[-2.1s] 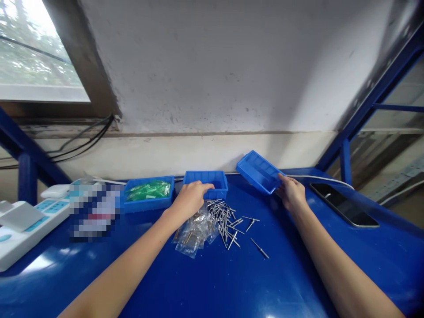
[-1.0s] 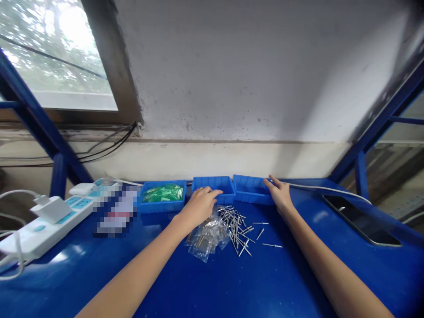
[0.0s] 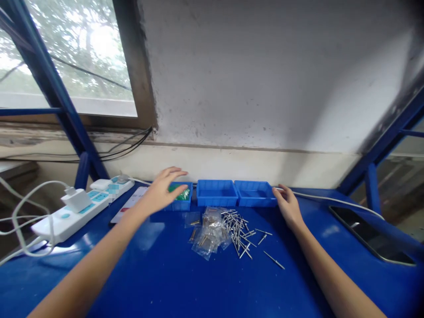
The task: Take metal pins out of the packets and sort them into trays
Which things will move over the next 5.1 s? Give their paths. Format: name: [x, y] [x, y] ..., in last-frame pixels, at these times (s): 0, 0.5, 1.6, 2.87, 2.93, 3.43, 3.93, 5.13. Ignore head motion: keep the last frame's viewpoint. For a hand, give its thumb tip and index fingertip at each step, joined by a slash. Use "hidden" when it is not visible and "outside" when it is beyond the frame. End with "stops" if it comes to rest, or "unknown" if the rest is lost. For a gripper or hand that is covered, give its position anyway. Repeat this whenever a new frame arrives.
blue plastic tray: [176, 196] [153, 197] [224, 229] [250, 217] [249, 216] [173, 192] hidden [176, 194]
bunch of green packets: [179, 192] [153, 194] hidden [240, 256] [242, 260] [237, 243] stops
left hand: [186, 186]/[187, 174] [149, 207]/[146, 178] [208, 202]/[215, 199] [225, 255]/[210, 191] [225, 257]/[213, 192] [160, 201]/[167, 172] unknown
right hand: [273, 188]/[277, 184] [264, 191]/[268, 183] [237, 242]/[228, 200] [242, 252]/[242, 208] [241, 253]/[240, 208] [253, 202]/[250, 196] [236, 189]/[241, 185] [238, 193]/[236, 185]

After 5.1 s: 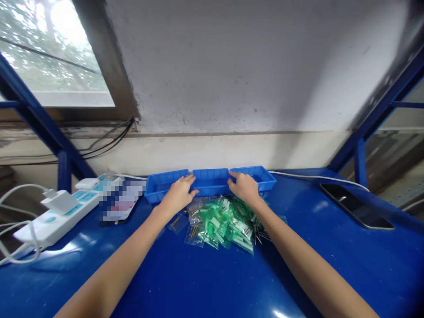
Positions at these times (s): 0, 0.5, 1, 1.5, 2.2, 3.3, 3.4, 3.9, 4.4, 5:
bunch of green packets: [227, 223] [227, 223] [227, 223] [251, 221] [238, 222] stops
clear packet of pins: hidden hidden hidden hidden [190, 216] [192, 211] [190, 213] [192, 207] [190, 212] [263, 175]
left hand: [197, 190]/[197, 177] [195, 198]/[196, 185] [192, 247]/[200, 232] [195, 311]/[203, 296] [179, 202]/[183, 192] [176, 202]/[186, 210] [183, 205]/[189, 207] [186, 221]/[194, 223] [185, 214]/[187, 213] [184, 217]/[189, 209]
right hand: [231, 179]/[230, 172] [233, 184]/[229, 176] [230, 179]/[230, 173] [190, 236]/[189, 220] [200, 211]/[195, 213] [201, 214]/[198, 215] [199, 220]/[193, 218] [197, 213]/[192, 217] [205, 224]/[190, 216] [256, 181]/[259, 176]

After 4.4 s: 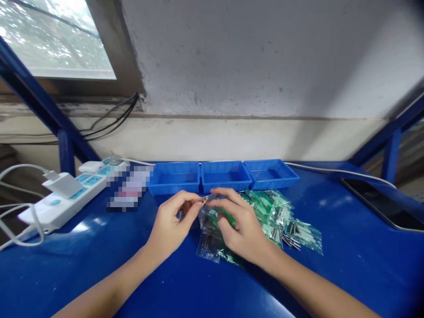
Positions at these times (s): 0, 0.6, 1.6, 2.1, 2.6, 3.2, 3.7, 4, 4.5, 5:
clear packet of pins: [206, 203] [321, 163] [226, 176] [226, 176] [226, 176] [226, 176] [226, 176] hidden hidden hidden
clear packet of pins: hidden hidden [209, 200] [203, 205] [210, 206] [209, 198] [226, 188] [229, 179] stops
green packet of pins: hidden hidden hidden hidden hidden hidden hidden hidden [215, 211] [216, 197]
left hand: [199, 205]/[201, 204] [197, 207]/[202, 199] [194, 204]/[202, 202] [195, 196]/[203, 207] [200, 211]/[206, 216] [199, 200]/[202, 206] [210, 218]/[210, 195] [214, 233]/[222, 223] [213, 227]/[215, 206] [208, 215]/[212, 202]
right hand: [223, 217]/[206, 208] [296, 171]/[310, 165] [221, 198]/[215, 191] [219, 216]/[206, 214] [215, 203]/[209, 215] [218, 214]/[206, 211] [243, 200]/[235, 197] [247, 180]/[246, 166] [236, 193]/[230, 195] [225, 201]/[224, 201]

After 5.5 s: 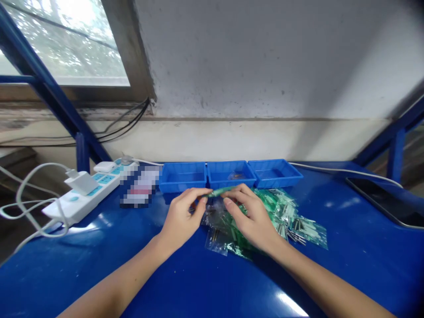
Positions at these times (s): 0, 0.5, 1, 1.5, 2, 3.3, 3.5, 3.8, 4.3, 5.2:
green packet of pins: [222, 191] [220, 192] [215, 197] [190, 166] [178, 177] stops
left hand: [205, 199]/[212, 193] [212, 198]/[213, 200] [204, 190]/[208, 189] [176, 169]/[181, 163] [213, 215]/[226, 216] [213, 214]/[217, 214] [211, 198]/[216, 207] [213, 204]/[211, 205] [210, 220]/[217, 223] [211, 211]/[219, 215]
right hand: [227, 200]/[223, 205] [229, 201]/[224, 190] [233, 203]/[229, 205] [239, 199]/[225, 190] [242, 189]/[233, 186] [230, 198]/[227, 183] [233, 203]/[226, 204] [230, 216]/[217, 215] [227, 199]/[221, 216] [223, 207]/[219, 214]

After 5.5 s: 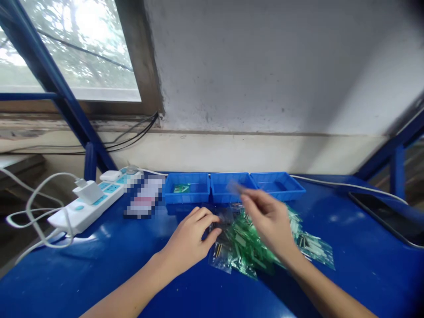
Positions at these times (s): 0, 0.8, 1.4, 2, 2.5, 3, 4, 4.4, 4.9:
clear packet of pins: hidden [217, 219] [227, 218] [224, 216] [226, 217] [219, 214] [224, 217] [218, 212] [287, 162]
left hand: [217, 227]/[222, 225] [208, 217]/[210, 215] [213, 225]/[219, 216] [215, 217]/[217, 222] [213, 226]/[225, 225] [211, 210]/[211, 213] [215, 219]/[221, 224] [211, 214]/[214, 218] [213, 231]/[226, 234]
right hand: [246, 198]/[239, 195] [230, 216]/[222, 208] [234, 210]/[233, 198] [236, 228]/[226, 232] [232, 221]/[228, 226] [235, 228]/[231, 226] [231, 223]/[225, 224] [231, 230]/[222, 216] [293, 179]/[288, 165]

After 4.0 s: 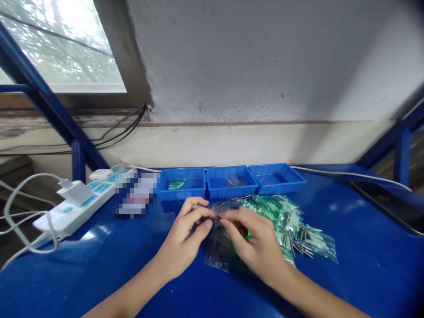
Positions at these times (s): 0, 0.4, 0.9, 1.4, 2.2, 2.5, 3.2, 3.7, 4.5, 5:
clear packet of pins: [219, 215] [213, 209] [287, 152] [228, 182] stops
green packet of pins: hidden hidden hidden hidden [201, 228] [198, 211] [199, 210] [207, 205] [205, 218] [213, 211]
left hand: [209, 218]/[216, 223] [204, 213]/[208, 217] [207, 231]/[222, 232] [204, 248]/[228, 239] [208, 213]/[210, 211] [197, 200]/[198, 197] [198, 200]/[198, 196] [200, 206]/[195, 205] [202, 204]/[204, 207] [218, 231]/[222, 225]
right hand: [226, 222]/[220, 222] [227, 228]/[217, 214] [293, 171]/[288, 156] [289, 224]/[282, 202] [219, 228]/[207, 236] [222, 222]/[211, 225] [229, 233]/[213, 233] [227, 227]/[219, 229] [227, 217]/[208, 210] [221, 210]/[224, 228]

